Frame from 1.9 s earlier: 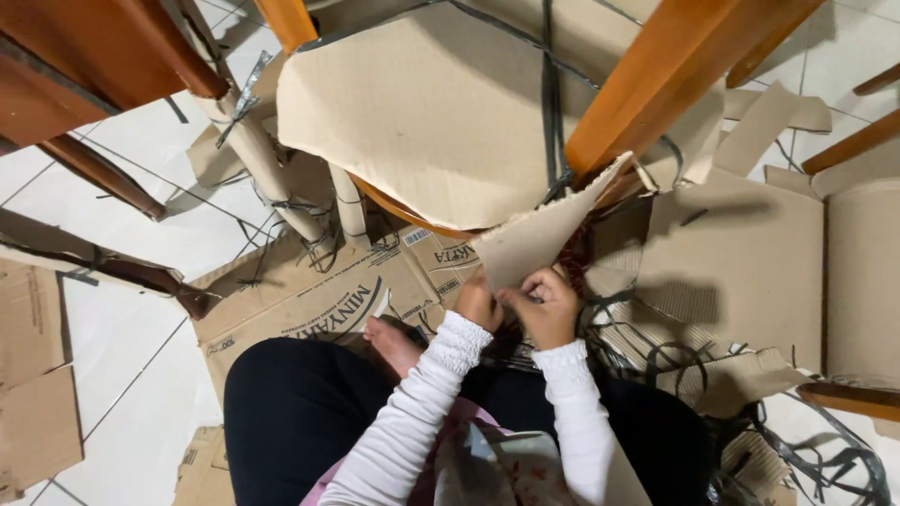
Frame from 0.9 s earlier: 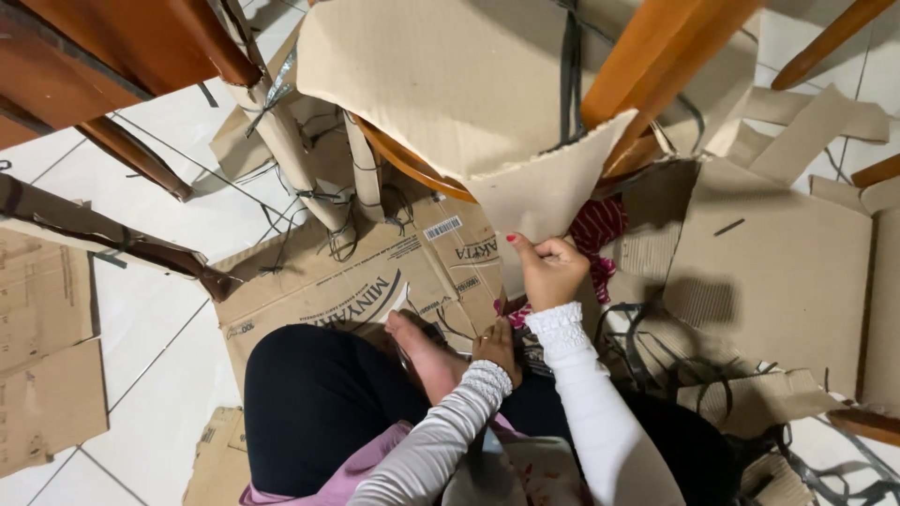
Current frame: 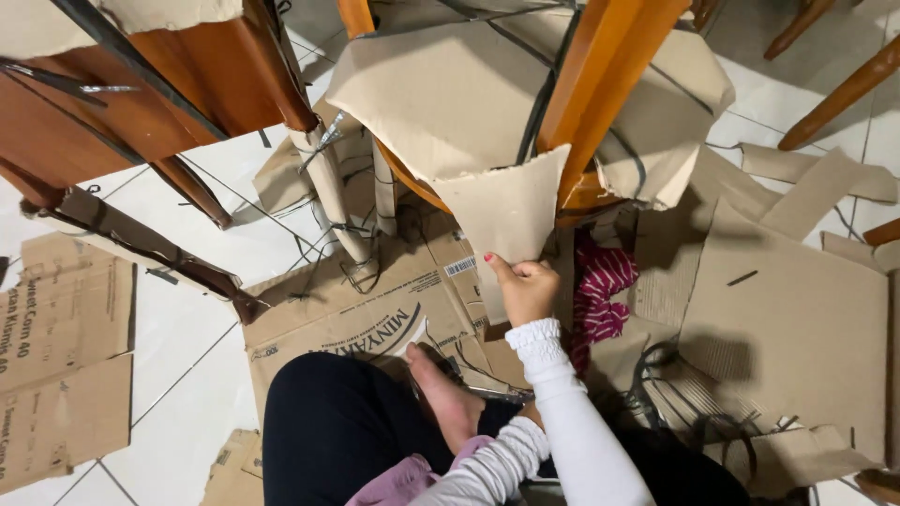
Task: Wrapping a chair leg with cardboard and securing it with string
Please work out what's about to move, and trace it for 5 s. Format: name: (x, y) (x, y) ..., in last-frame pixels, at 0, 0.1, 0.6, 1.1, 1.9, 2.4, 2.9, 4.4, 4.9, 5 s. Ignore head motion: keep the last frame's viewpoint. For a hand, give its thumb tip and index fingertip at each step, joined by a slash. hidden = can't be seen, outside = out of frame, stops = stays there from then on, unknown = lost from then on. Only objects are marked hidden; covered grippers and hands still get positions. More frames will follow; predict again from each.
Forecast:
corrugated cardboard strip: (506, 225) (504, 226) (503, 261) (513, 255) stops
dark gray plastic string: hidden hidden hidden (530, 341) (552, 340) (532, 340) (531, 353) (504, 349) stops
left hand: (535, 395)/(539, 378) (546, 407)/(552, 391) (493, 341)/(479, 321) (499, 356)/(467, 326) (518, 409)/(526, 385) (512, 409)/(526, 381) (526, 371)/(535, 359) (501, 353)/(500, 354) stops
right hand: (485, 262)/(503, 276) (493, 266)/(509, 293) (511, 302)/(520, 305) (557, 387)/(546, 359) (604, 328)/(609, 322) (551, 350)/(547, 349) (529, 364)/(527, 362) (509, 358)/(505, 360) (518, 362)/(509, 366) (520, 361)/(513, 370)

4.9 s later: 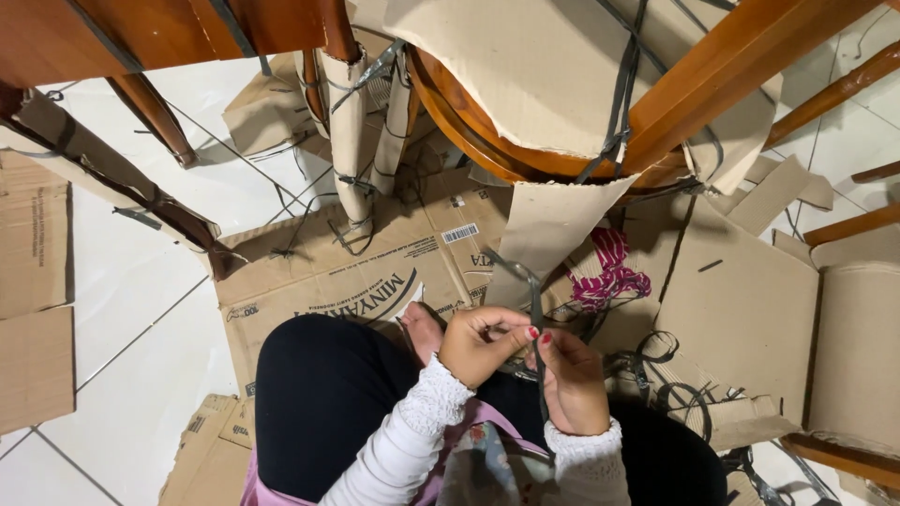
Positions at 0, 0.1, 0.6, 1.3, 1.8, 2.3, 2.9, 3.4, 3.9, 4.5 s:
right hand: (545, 339)/(533, 342) (548, 338)/(539, 347) (554, 340)/(545, 332) (561, 337)/(558, 332) (556, 338)/(555, 340) (562, 341)/(555, 344) (562, 335)/(556, 343) (566, 333)/(562, 338) (561, 332)/(564, 337) (555, 336)/(558, 335)

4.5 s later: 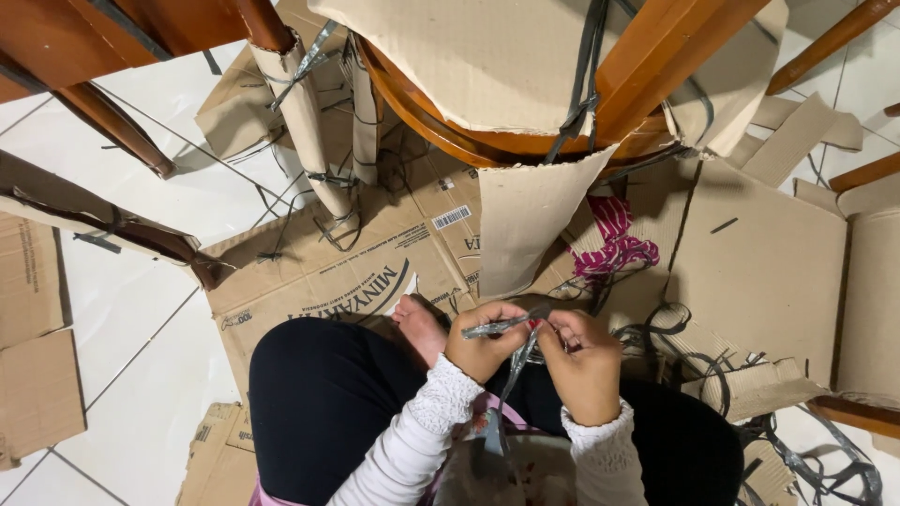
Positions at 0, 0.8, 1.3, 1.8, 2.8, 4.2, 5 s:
corrugated cardboard strip: (527, 216) (527, 216) (527, 216) (527, 216) (560, 225) (551, 233) (568, 264)
dark gray plastic string: (532, 327) (515, 306) (553, 293) (571, 250) (611, 251) (590, 304) (612, 241)
left hand: (526, 326)/(527, 318) (498, 298)/(502, 289) (488, 297)/(484, 306) (483, 320)/(466, 294) (519, 221)/(481, 194) (505, 261)/(497, 247) (552, 248)/(542, 255)
right hand: (545, 324)/(548, 323) (558, 315)/(562, 313) (617, 285)/(599, 286) (586, 252)/(588, 232) (580, 219)/(621, 210) (614, 297)/(642, 288) (591, 242)/(587, 271)

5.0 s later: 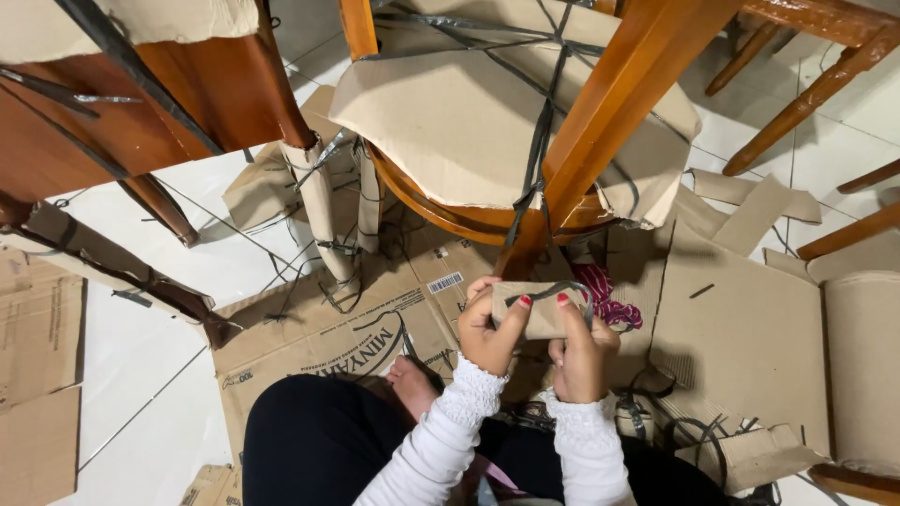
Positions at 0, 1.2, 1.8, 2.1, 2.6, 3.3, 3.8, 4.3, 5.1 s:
corrugated cardboard strip: (537, 312) (537, 320) (535, 321) (532, 314) (528, 311) (521, 315) (519, 293) (523, 315) (533, 326)
dark gray plastic string: (579, 295) (586, 321) (578, 288) (593, 294) (578, 285) (587, 293) (580, 273) (578, 299) (597, 320)
left hand: (528, 302)/(520, 308) (529, 328)/(524, 301) (526, 299)/(530, 290) (529, 291)/(529, 276) (539, 289)/(528, 279) (527, 294)/(519, 280) (506, 265)/(505, 256) (506, 280)/(510, 280) (516, 295)/(514, 290)
right hand: (561, 296)/(560, 322) (547, 329)/(557, 294) (542, 308)/(533, 287) (535, 297)/(547, 282) (527, 297)/(533, 284) (537, 306)/(540, 291) (563, 269)/(549, 264) (561, 281)/(536, 274) (557, 312)/(553, 296)

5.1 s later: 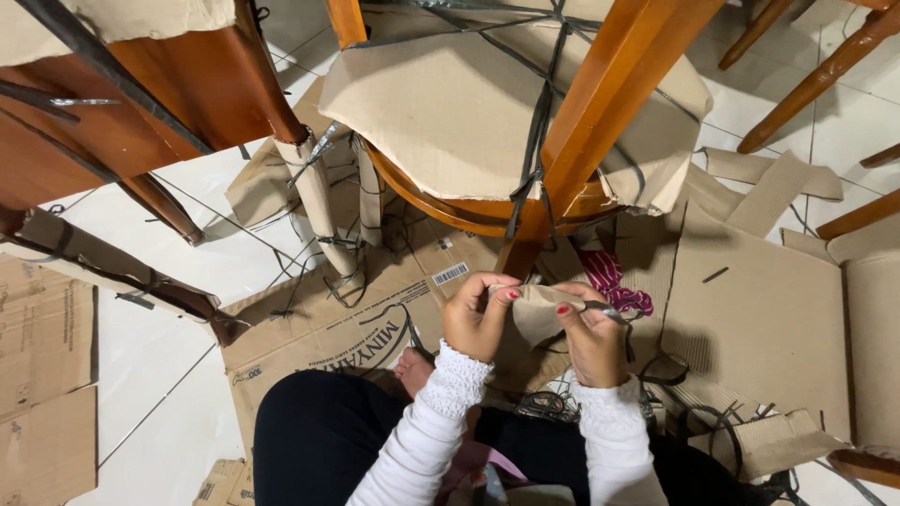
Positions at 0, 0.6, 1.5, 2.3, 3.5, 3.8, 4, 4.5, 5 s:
corrugated cardboard strip: (534, 318) (529, 330) (523, 326) (521, 272) (523, 280) (523, 275) (521, 275) (515, 277) (507, 285)
dark gray plastic string: (602, 309) (607, 326) (601, 322) (592, 272) (539, 262) (584, 258) (595, 251) (552, 255) (548, 256)
left hand: (516, 286)/(515, 280) (543, 311)/(533, 302) (515, 297)/(508, 291) (494, 243)/(492, 241) (509, 275)/(499, 245) (519, 265)/(498, 246) (520, 268)/(496, 256) (506, 264)/(502, 263) (512, 261)/(483, 246)
right hand: (560, 302)/(557, 285) (547, 306)/(546, 310) (557, 303)/(546, 307) (553, 244)/(567, 247) (557, 273)/(555, 248) (615, 288)/(614, 287) (621, 283)/(620, 290) (551, 253)/(544, 243) (553, 245)/(546, 255)

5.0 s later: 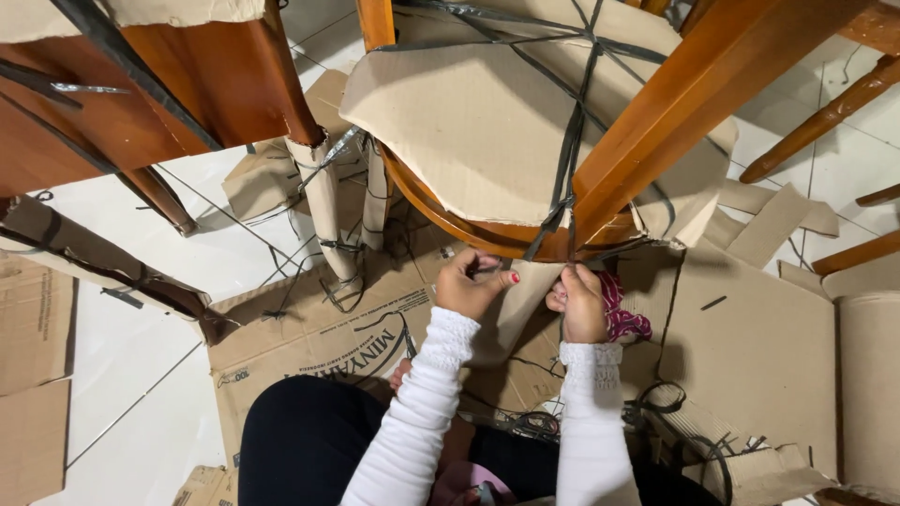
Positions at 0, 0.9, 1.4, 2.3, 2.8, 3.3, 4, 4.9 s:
corrugated cardboard strip: (517, 302) (533, 297) (534, 290) (529, 325) stops
dark gray plastic string: (561, 275) (520, 286) (499, 305) (553, 304) (546, 289) (544, 288) (539, 293) (530, 274)
left hand: (524, 277)/(494, 259) (516, 285)/(506, 310) (495, 300)/(490, 326) (553, 298)/(575, 288) (538, 290)/(534, 278) (538, 282)/(536, 277) (537, 309)/(531, 292) (475, 264)/(495, 281)
right hand: (567, 264)/(558, 274) (534, 282)/(557, 260) (514, 265)/(561, 262) (556, 329)/(548, 323) (571, 303)/(579, 273) (559, 301)/(548, 298) (551, 290)/(539, 288) (582, 272)/(579, 275)

